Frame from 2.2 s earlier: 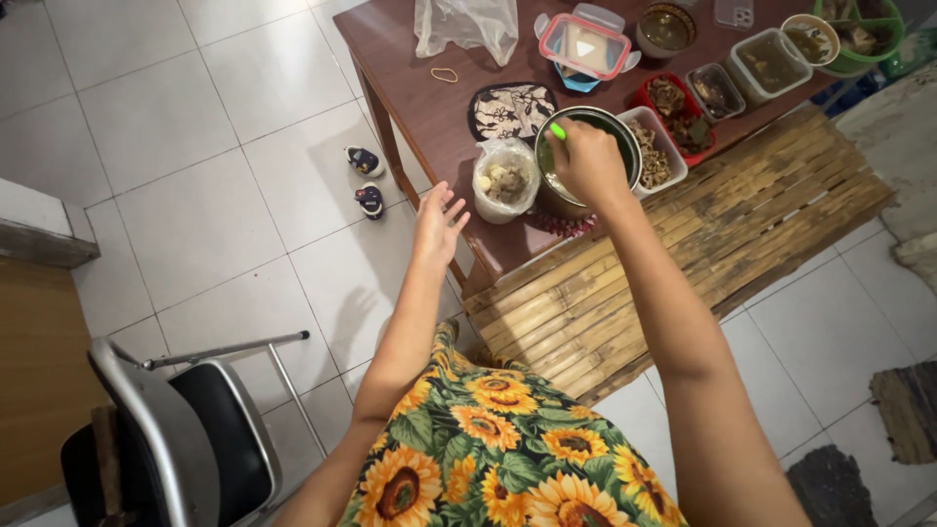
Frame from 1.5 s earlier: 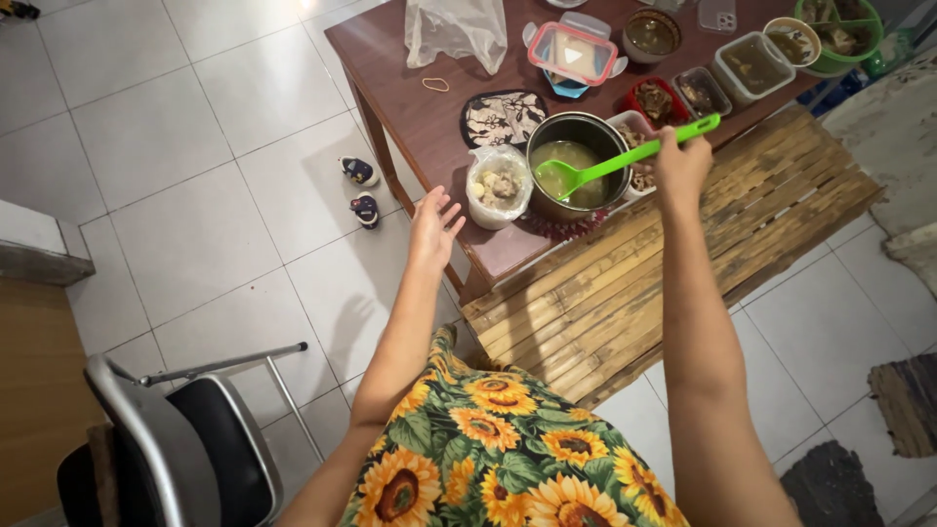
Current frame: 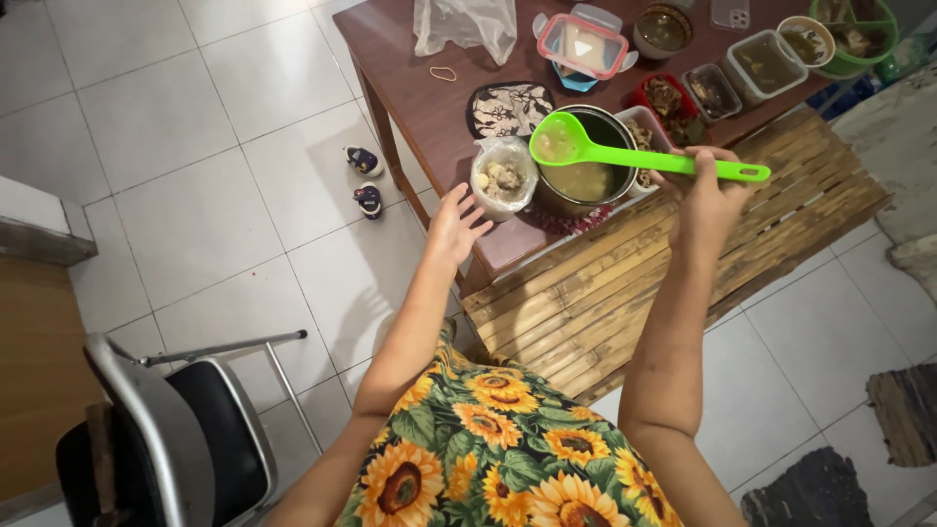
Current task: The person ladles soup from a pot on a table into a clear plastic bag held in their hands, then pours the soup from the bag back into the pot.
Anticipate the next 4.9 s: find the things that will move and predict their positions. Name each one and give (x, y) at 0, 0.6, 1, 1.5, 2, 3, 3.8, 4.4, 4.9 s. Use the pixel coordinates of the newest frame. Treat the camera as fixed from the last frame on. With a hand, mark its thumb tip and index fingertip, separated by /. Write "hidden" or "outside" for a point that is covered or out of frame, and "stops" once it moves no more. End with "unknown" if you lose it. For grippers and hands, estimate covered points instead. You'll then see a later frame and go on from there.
green plastic ladle: (641, 158) (613, 164) (571, 180) (568, 188) (643, 160) (622, 179) (618, 177) (610, 171) (614, 166)
right hand: (708, 151)/(702, 150) (662, 164)/(647, 163) (593, 212)/(586, 206) (578, 235)/(576, 224) (658, 193)/(655, 184) (617, 220)/(610, 201) (614, 222)/(608, 201) (603, 210)/(601, 185) (609, 180)/(609, 163)

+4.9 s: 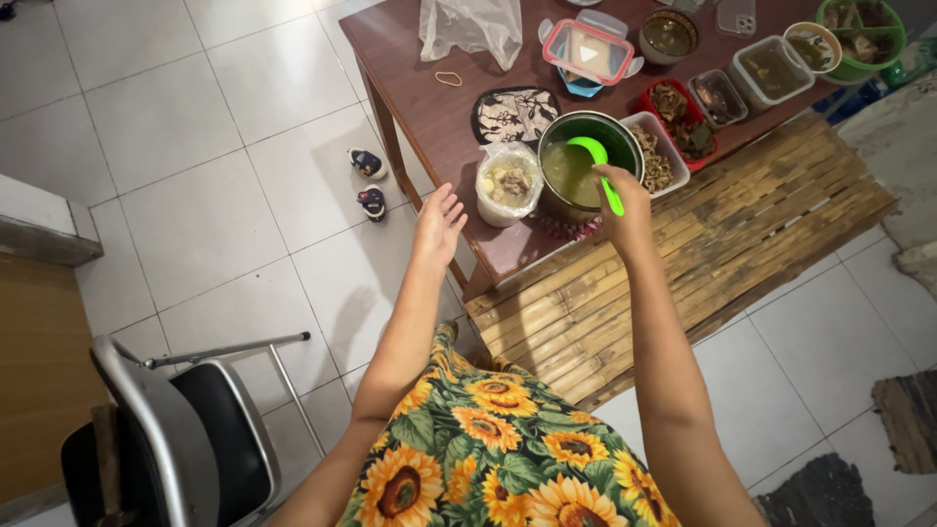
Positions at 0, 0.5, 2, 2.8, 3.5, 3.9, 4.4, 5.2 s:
green plastic ladle: (600, 167) (590, 149) (642, 163) (663, 162) (610, 136) (579, 145) (563, 162) (576, 176)
right hand: (596, 180)/(596, 164) (589, 155)/(585, 141) (664, 149)/(654, 150) (696, 150)/(689, 149) (628, 117)/(620, 119) (589, 142)/(584, 138) (565, 178)/(563, 165) (595, 208)/(569, 193)

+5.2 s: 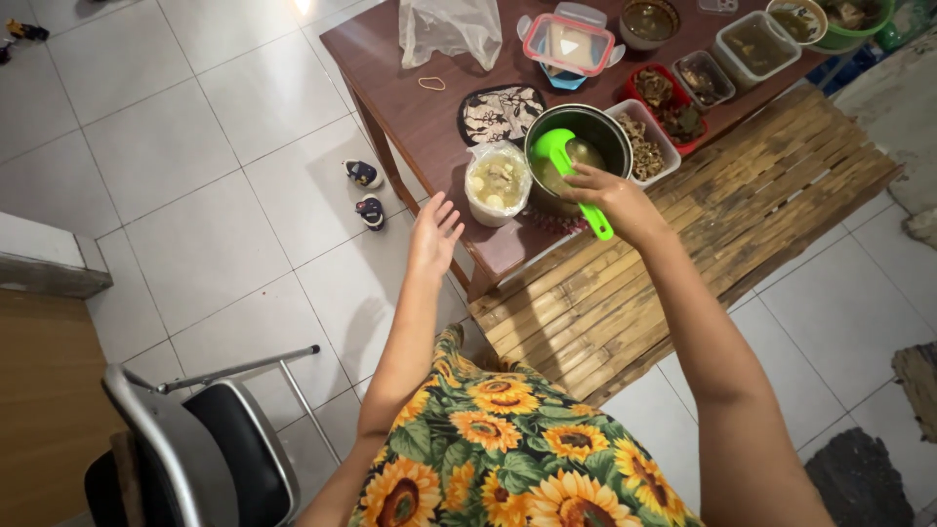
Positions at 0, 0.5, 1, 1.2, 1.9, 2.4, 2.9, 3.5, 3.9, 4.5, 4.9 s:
green plastic ladle: (568, 173) (597, 164) (598, 179) (595, 159) (649, 158) (670, 133) (614, 113) (583, 122) (568, 131) (536, 168) (532, 198)
left hand: (434, 198)/(441, 192) (435, 198)/(442, 193) (435, 196)/(442, 191) (435, 196)/(443, 192) (442, 197)/(451, 192) (451, 195)/(460, 190) (455, 192)/(461, 187) (461, 189)/(466, 185) (482, 197)/(480, 193) (489, 199)/(478, 196) (488, 202)/(480, 196)
right hand: (590, 204)/(563, 190) (613, 193)/(594, 174) (595, 189)/(586, 182) (590, 155)/(587, 161) (684, 131)/(668, 141) (706, 106)/(694, 111) (631, 82)/(623, 92) (591, 93)/(591, 98) (573, 109)/(575, 109) (541, 172)/(543, 165) (529, 226)/(527, 208)

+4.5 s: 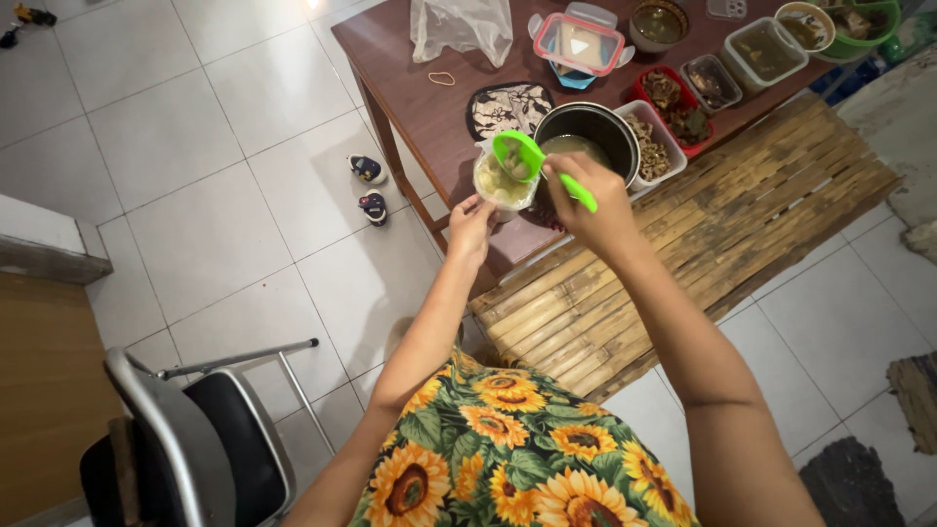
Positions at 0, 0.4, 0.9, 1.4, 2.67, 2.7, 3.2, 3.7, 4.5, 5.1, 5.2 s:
green plastic ladle: (540, 165) (538, 194) (547, 198) (621, 166) (729, 165) (733, 165) (703, 171) (706, 154) (710, 157) (714, 149) (714, 149)
clear plastic soup bag: (502, 179) (502, 180) (502, 183) (506, 180) (501, 189) (500, 192) (495, 207) stops
left hand: (492, 198)/(480, 195) (490, 200)/(483, 194) (490, 200)/(483, 195) (489, 201)/(480, 195) (482, 213)/(473, 205) (482, 214)/(472, 207) (474, 230)/(466, 223) (470, 237)/(463, 232) stops
right hand: (546, 169)/(547, 162) (532, 224)/(530, 205) (545, 239)/(537, 219) (643, 182)/(636, 172) (748, 191)/(731, 181) (762, 192)/(741, 180) (718, 194)/(706, 190) (712, 181)/(707, 180) (714, 199)/(704, 188) (697, 216)/(693, 235) (686, 207)/(691, 222)

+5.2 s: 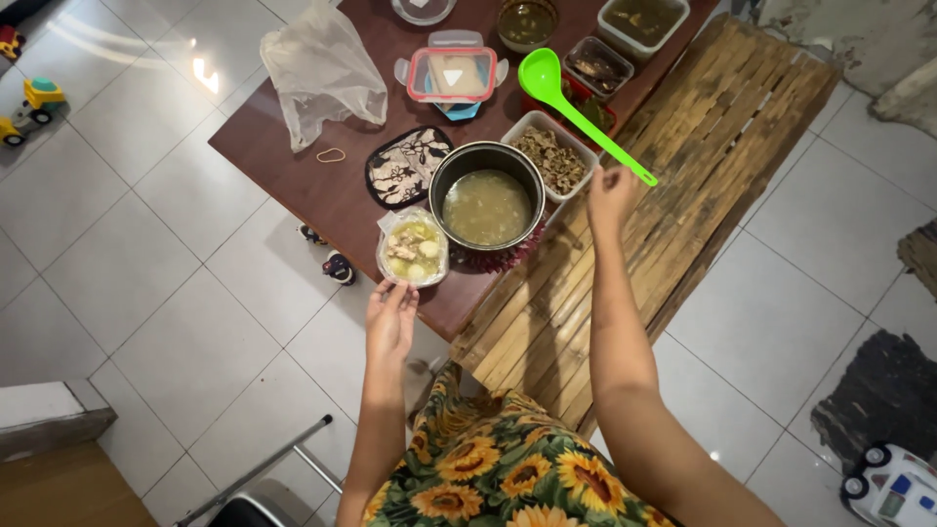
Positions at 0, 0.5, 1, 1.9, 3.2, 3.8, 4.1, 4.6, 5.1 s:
clear plastic soup bag: (411, 249) (415, 250) (410, 249) (406, 246) (431, 232) (451, 237) (456, 235) stops
left hand: (401, 283)/(393, 277) (403, 284)/(395, 281) (400, 284)/(393, 278) (397, 279)/(389, 273) (388, 226)/(379, 225) (440, 209)/(428, 197) (442, 207)/(436, 200) (427, 223)/(422, 216) (429, 217)/(428, 217)
right hand: (597, 165)/(607, 177) (551, 154)/(562, 148) (554, 144)/(561, 142) outside (469, 238)/(469, 244) (480, 250)/(482, 248) (484, 250)/(488, 246) (489, 247)/(489, 241) (496, 239)/(493, 234)

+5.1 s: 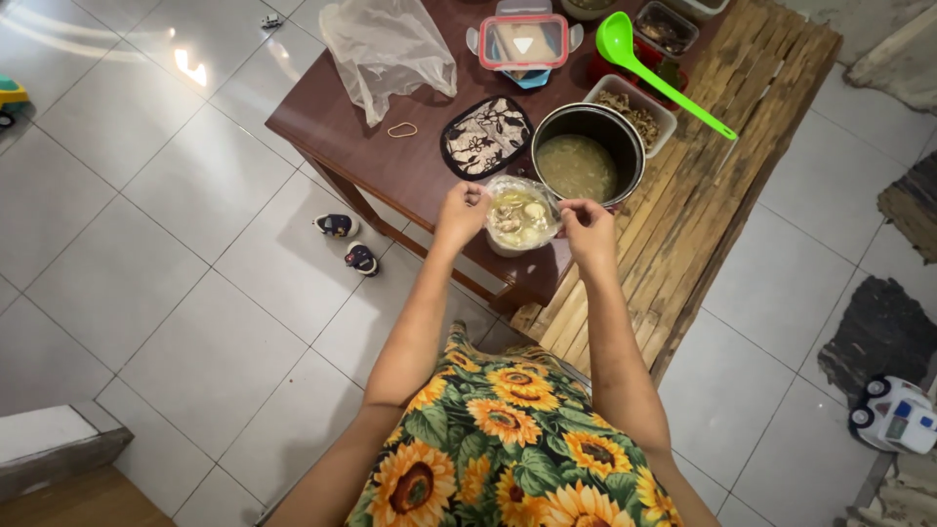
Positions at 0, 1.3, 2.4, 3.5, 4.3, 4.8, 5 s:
clear plastic soup bag: (520, 215) (529, 217) (507, 223) (500, 208) (472, 197) stops
black and cream patterned pot holder: (486, 136) (486, 136) (486, 136) (486, 136) (449, 127) (442, 118) (424, 92)
left hand: (490, 193)/(486, 193) (498, 194)/(499, 194) (476, 199)/(474, 202) (495, 168)/(482, 178) (406, 208)/(408, 205) (371, 241)/(379, 237) (376, 238)/(385, 236)
right hand: (562, 208)/(558, 204) (579, 203)/(576, 195) (566, 214)/(565, 204) (549, 215)/(558, 195) (470, 153)/(437, 123) (453, 140)/(425, 120) (442, 105)/(422, 84)

